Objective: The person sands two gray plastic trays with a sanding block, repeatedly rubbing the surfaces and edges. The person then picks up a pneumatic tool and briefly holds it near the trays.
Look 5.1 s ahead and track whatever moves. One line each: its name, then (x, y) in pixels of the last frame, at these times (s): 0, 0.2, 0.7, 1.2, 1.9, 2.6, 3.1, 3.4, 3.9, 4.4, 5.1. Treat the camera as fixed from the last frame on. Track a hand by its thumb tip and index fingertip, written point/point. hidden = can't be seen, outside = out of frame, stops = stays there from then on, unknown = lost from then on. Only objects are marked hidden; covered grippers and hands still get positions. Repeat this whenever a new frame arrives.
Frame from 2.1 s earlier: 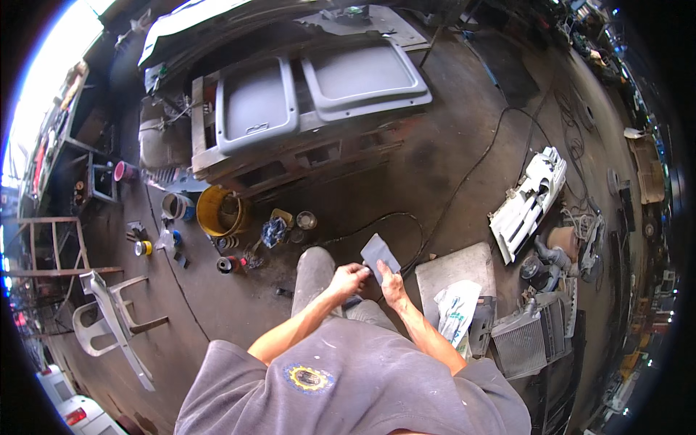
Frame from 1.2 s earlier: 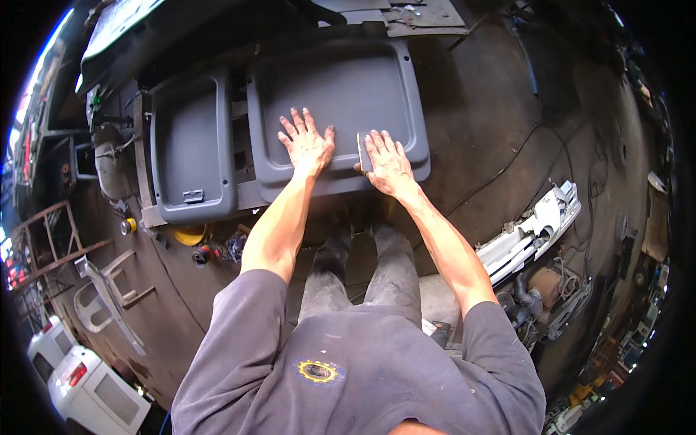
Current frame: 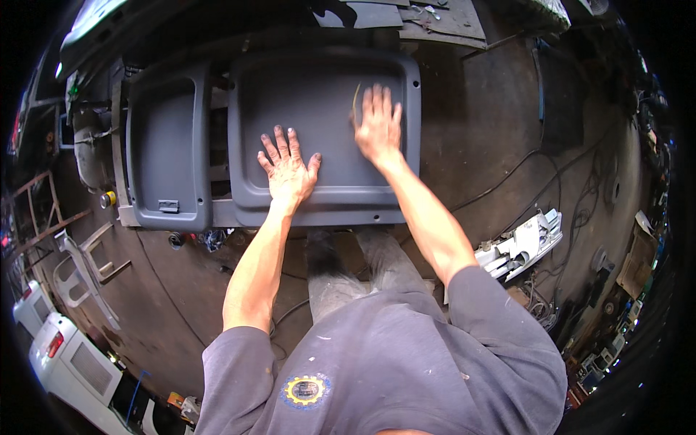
gray sanding pad: (362, 109) (360, 140) (330, 120) (278, 145) (325, 162) (310, 83) (425, 131) (395, 72) (399, 91) (400, 203) (439, 238)
right hand: (351, 114)/(369, 91) (349, 148)/(364, 123) (328, 132)/(323, 104) (288, 152)/(266, 136) (345, 167)/(312, 158) (301, 83)/(314, 61) (418, 142)/(432, 118) (388, 87)/(400, 64) (388, 102)/(399, 74) (391, 213)/(389, 184) (431, 256)/(440, 235)

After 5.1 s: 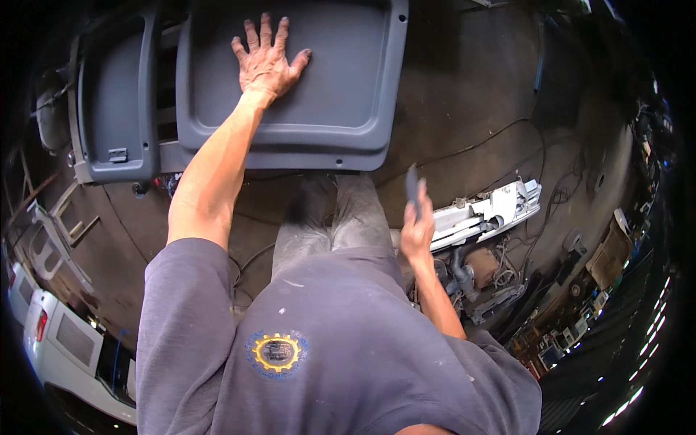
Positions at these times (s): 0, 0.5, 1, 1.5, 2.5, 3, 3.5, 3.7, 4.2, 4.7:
gray sanding pad: (413, 190) (366, 147) (367, 136) (374, 132) (344, 236) (441, 155) (283, 142) (215, 128) (213, 137) (369, 179)
left hand: (306, 52)/(285, 18) (308, 47)/(289, 12) (309, 47)/(291, 13) (312, 50)/(293, 15) (312, 50)/(294, 15) (282, 22)/(254, 5) (222, 158)/(202, 142) (239, 164)/(219, 148) (211, 151)/(204, 134) (285, 188)/(275, 159)
right hand: (401, 208)/(414, 186) (348, 157)/(376, 136) (351, 150)/(373, 123) (361, 151)/(375, 121) (354, 247)/(358, 224) (438, 162)/(448, 145) (303, 149)/(269, 130) (237, 134)/(204, 126) (235, 140)/(201, 135) (374, 195)/(373, 177)

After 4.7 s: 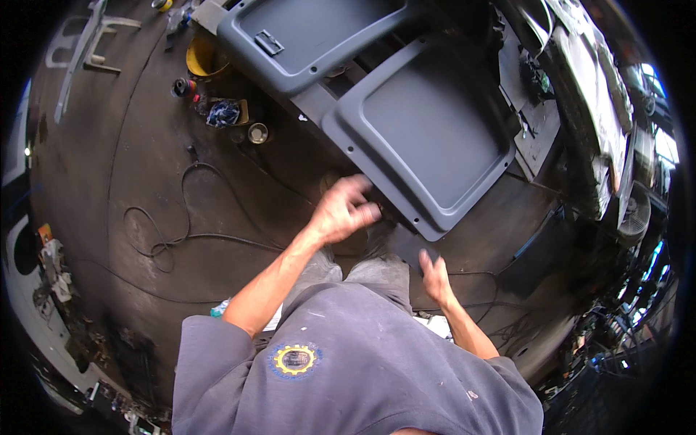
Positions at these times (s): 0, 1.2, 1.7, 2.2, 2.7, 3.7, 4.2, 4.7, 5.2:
gray sanding pad: (411, 246) (435, 47) (451, 94) (489, 179) (496, 152) (406, 34) (340, 51) (394, 57) (397, 94)
left hand: (377, 211)/(374, 185) (440, 54)/(436, 29) (452, 98)/(465, 82) (487, 178)/(498, 161) (493, 161)/(505, 144) (410, 45)/(422, 25) (346, 62)/(339, 33) (392, 77)/(396, 51) (374, 97)/(388, 79)
right hand: (411, 258)/(411, 246) (424, 140)/(444, 124) (421, 141)/(442, 126) (424, 137)/(440, 124) (416, 131)/(434, 119) (416, 128)/(436, 116) (406, 119)/(427, 106) (407, 117)/(428, 104) (417, 135)/(434, 118)

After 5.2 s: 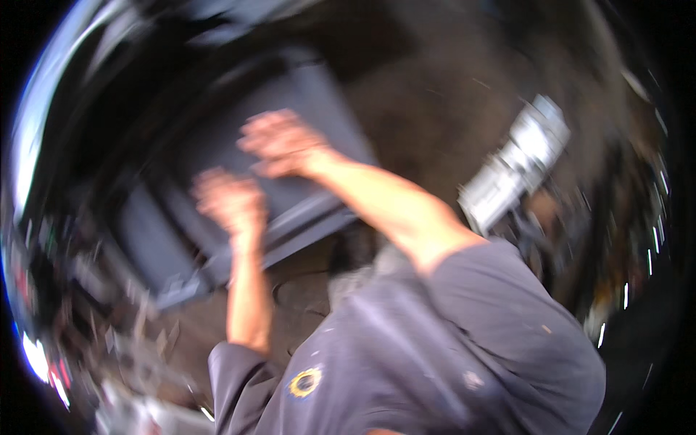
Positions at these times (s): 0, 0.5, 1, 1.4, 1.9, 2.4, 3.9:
gray sanding pad: (215, 179) (256, 188) (247, 226) (244, 194) (220, 153) (242, 92) (336, 217)
left hand: (221, 190)/(203, 176) (271, 209)/(244, 192) (262, 232)/(240, 222) (267, 221)/(237, 203) (228, 151)/(190, 153) (254, 100)/(223, 94) (326, 228)/(323, 211)
right hand: (257, 170)/(240, 146) (268, 153)/(250, 130) (264, 149)/(247, 127) (267, 148)/(250, 125) (267, 152)/(250, 128) (269, 151)/(254, 120) (382, 174)/(360, 154)

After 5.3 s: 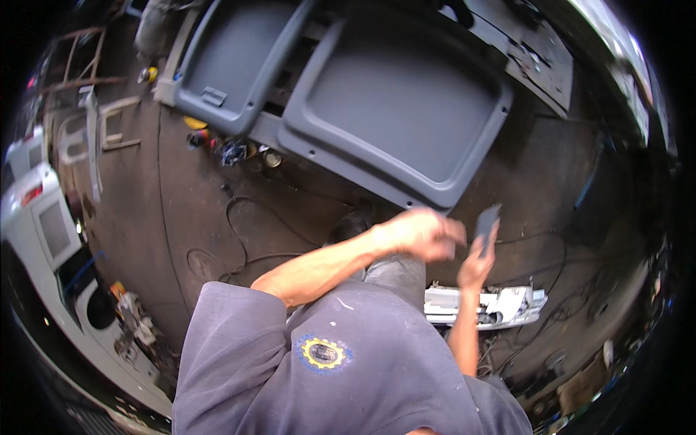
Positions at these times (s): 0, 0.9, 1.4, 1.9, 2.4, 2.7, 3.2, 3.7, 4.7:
gray sanding pad: (486, 226) hidden hidden hidden (627, 328) (565, 207) (415, 62) (355, 106) (343, 162)
large gray plastic tray: (397, 109) (541, 205) (614, 293) (547, 263) (580, 224) (460, 173) (401, 131) stops
left hand: (435, 210)/(438, 191) (305, 30)/(332, 27) (445, 81)/(469, 94) (447, 51)/(470, 59) (436, 139)/(424, 121) (385, 141)/(368, 141) (313, 154)/(301, 149) (344, 155)/(341, 166) (328, 167)/(333, 163)

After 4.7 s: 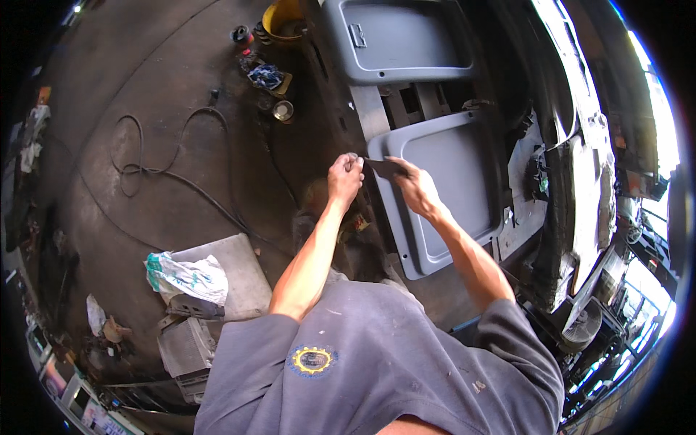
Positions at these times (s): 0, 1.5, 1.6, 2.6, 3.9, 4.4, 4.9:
gray sanding pad: (384, 169) (371, 32) (376, 34) (386, 50) (424, 41) (423, 51) (418, 92)
narrow gray plastic tray with latch: (405, 38) (405, 38) (405, 38) (405, 38) (388, 44) (391, 46) (403, 56)
left hand: (362, 161)/(364, 162) (380, 40)/(376, 20) (382, 41)/(378, 20) (392, 63)/(386, 39) (428, 46)/(439, 31) (426, 55)/(437, 41) (419, 96)/(436, 87)
right hand: (389, 182)/(386, 165) (407, 60)/(418, 45) (407, 62)/(417, 45) unknown

